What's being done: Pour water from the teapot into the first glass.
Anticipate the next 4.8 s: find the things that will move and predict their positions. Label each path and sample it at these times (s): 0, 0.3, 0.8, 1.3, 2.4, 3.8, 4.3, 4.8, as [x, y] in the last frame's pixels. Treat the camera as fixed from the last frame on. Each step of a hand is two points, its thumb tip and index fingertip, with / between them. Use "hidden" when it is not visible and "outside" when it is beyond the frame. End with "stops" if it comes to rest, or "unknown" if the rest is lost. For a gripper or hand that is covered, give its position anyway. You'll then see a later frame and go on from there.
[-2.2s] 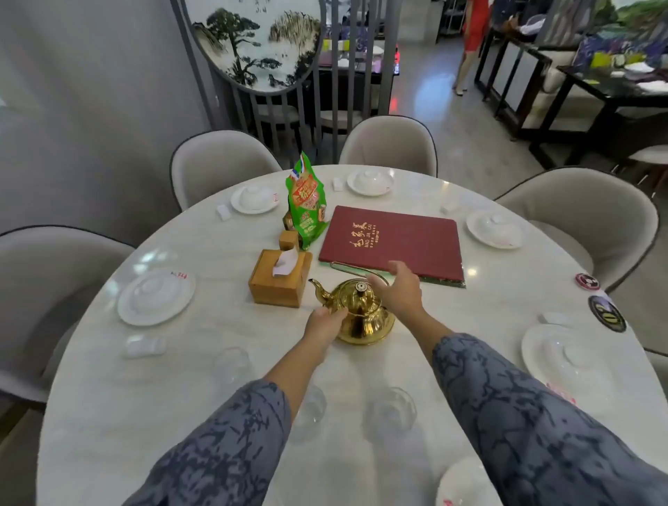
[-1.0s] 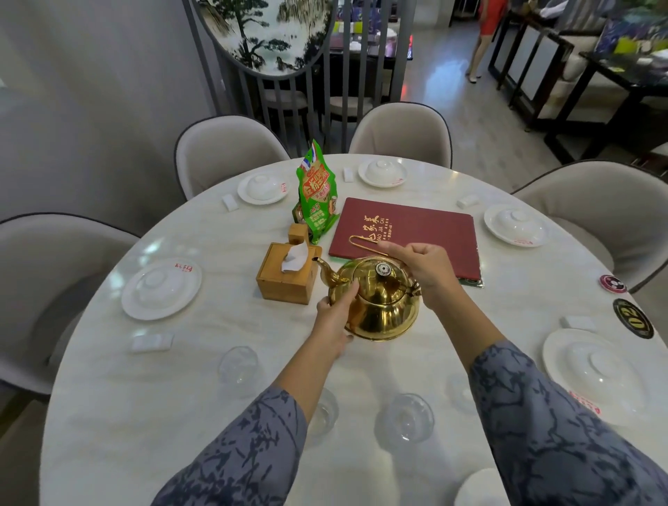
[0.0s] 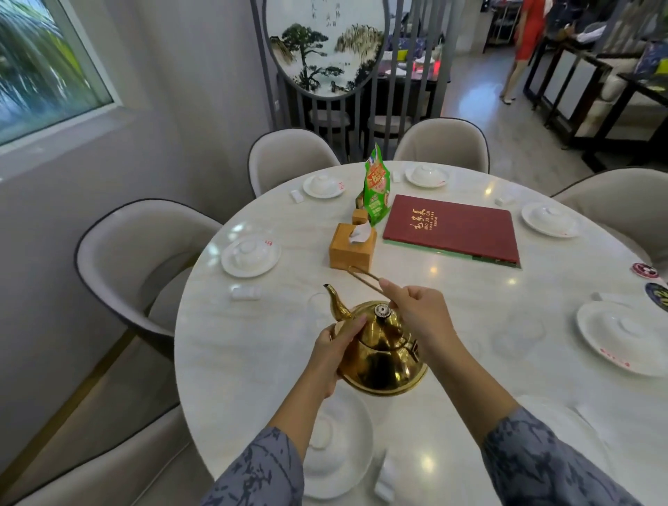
golden teapot: [379, 348] [355, 378] [340, 368] [340, 361] [343, 355] [344, 351] [345, 351] [343, 358]
left hand: [368, 315]/[353, 324] [349, 337]/[349, 349] [331, 330]/[341, 345] [329, 322]/[340, 342] [327, 316]/[341, 341] [327, 311]/[344, 343] [328, 309]/[344, 342] [329, 317]/[342, 345]
right hand: [379, 277]/[389, 305] [360, 308]/[359, 338] [334, 302]/[335, 326] [333, 287]/[330, 313] [326, 279]/[329, 300] [322, 272]/[326, 291] [324, 270]/[327, 288] [333, 283]/[334, 302]

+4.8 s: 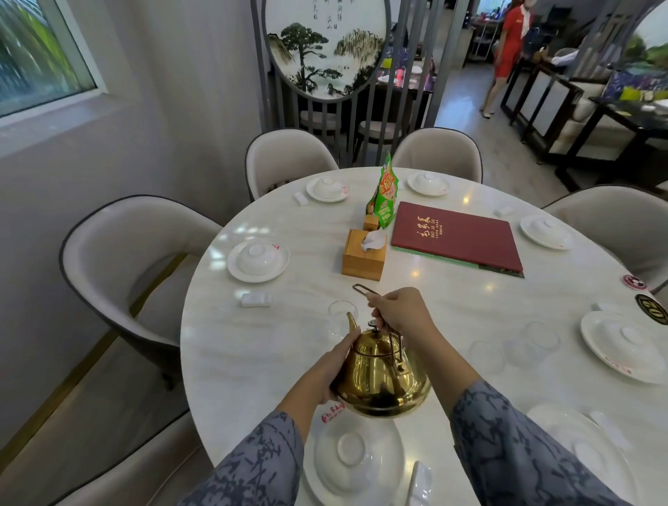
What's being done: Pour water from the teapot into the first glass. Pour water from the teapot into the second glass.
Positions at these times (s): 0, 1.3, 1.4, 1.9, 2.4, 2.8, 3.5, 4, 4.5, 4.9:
golden teapot: [379, 371] [493, 433] [496, 432] [491, 414] [494, 402] [496, 397] [498, 396] [502, 394] [504, 395] [501, 406]
left hand: [361, 328]/[371, 357] [478, 381]/[450, 396] [479, 381]/[457, 399] [466, 368]/[464, 396] [469, 360]/[470, 390] [469, 355]/[480, 387] [474, 354]/[478, 387] [480, 353]/[482, 385] [481, 354]/[484, 387] [476, 363]/[475, 392]
right hand: [370, 294]/[370, 314] [501, 344]/[489, 339] [498, 341]/[485, 338] [480, 323]/[470, 322] [475, 311]/[462, 313] [472, 305]/[459, 309] [473, 303]/[461, 310] [476, 301]/[466, 309] [479, 304]/[469, 312] [485, 314]/[471, 317]

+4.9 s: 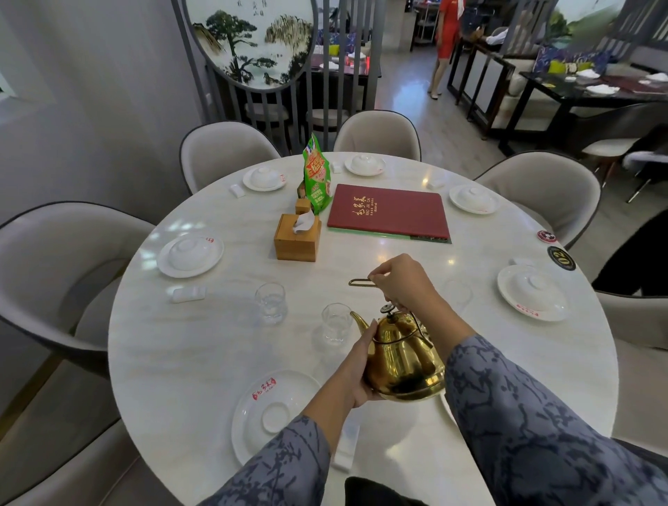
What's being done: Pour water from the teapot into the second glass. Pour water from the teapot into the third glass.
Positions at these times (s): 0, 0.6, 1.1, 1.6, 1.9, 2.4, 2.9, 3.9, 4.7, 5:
golden teapot: [402, 356] [404, 368] [461, 375] [473, 370] [475, 363] [480, 350] [484, 350] [483, 353] [477, 365] [491, 356]
left hand: [379, 321]/[388, 348] [388, 327]/[373, 340] [446, 327]/[429, 346] [453, 330]/[450, 359] [459, 321]/[453, 356] [457, 313]/[468, 350] [461, 312]/[473, 349] [460, 318]/[471, 352] [463, 319]/[446, 340] [470, 317]/[447, 332]
right hand: [381, 274]/[372, 279] [407, 294]/[397, 290] [469, 296]/[458, 291] [468, 289]/[454, 289] [462, 279]/[451, 287] [462, 272]/[453, 279] [463, 270]/[456, 278] [461, 277]/[453, 282] [480, 293]/[468, 288] [505, 287]/[493, 281]

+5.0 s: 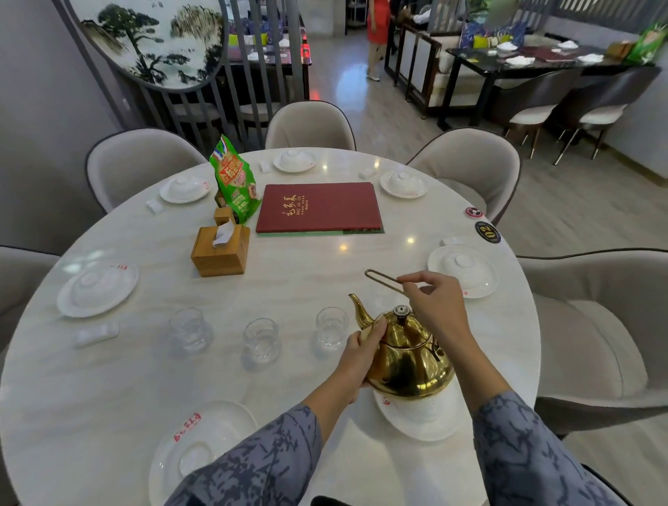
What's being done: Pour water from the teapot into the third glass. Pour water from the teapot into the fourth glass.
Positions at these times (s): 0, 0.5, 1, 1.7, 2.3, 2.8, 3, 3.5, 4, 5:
golden teapot: [406, 354] [430, 329] [433, 315] [435, 304] [439, 301] [441, 298] [441, 297] [438, 302] [440, 317] [359, 265]
left hand: [384, 316]/[371, 331] [414, 294]/[416, 315] [419, 281]/[422, 313] [415, 277]/[433, 305] [418, 277]/[439, 302] [419, 272]/[438, 301] [418, 272]/[438, 299] [419, 280]/[439, 306] [425, 285]/[428, 312] [343, 243]/[323, 255]
right hand: [408, 283]/[397, 278] [427, 253]/[417, 250] [422, 246]/[418, 254] [415, 240]/[411, 245] [418, 237]/[413, 238] [418, 234]/[415, 235] [417, 232]/[414, 233] [418, 242]/[416, 240] [428, 246]/[419, 248] [349, 198]/[358, 218]

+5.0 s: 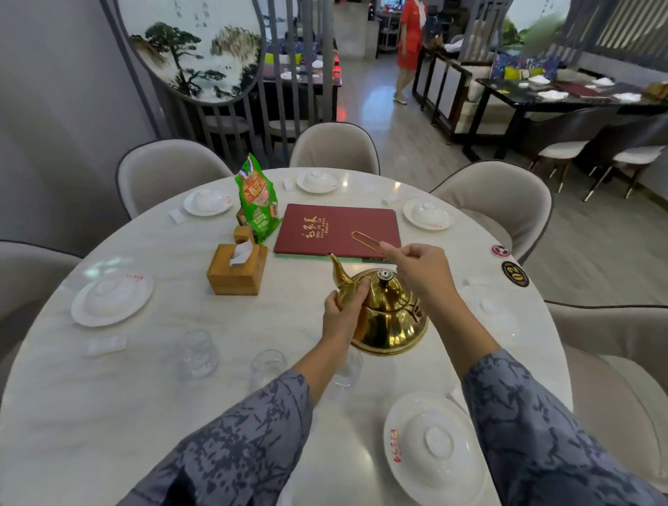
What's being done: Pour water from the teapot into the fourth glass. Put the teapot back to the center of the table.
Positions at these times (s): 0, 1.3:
golden teapot: [384, 310] [309, 298]
left hand: [368, 283]/[345, 290] [302, 285]/[290, 301]
right hand: [381, 239]/[388, 261] [305, 258]/[314, 272]

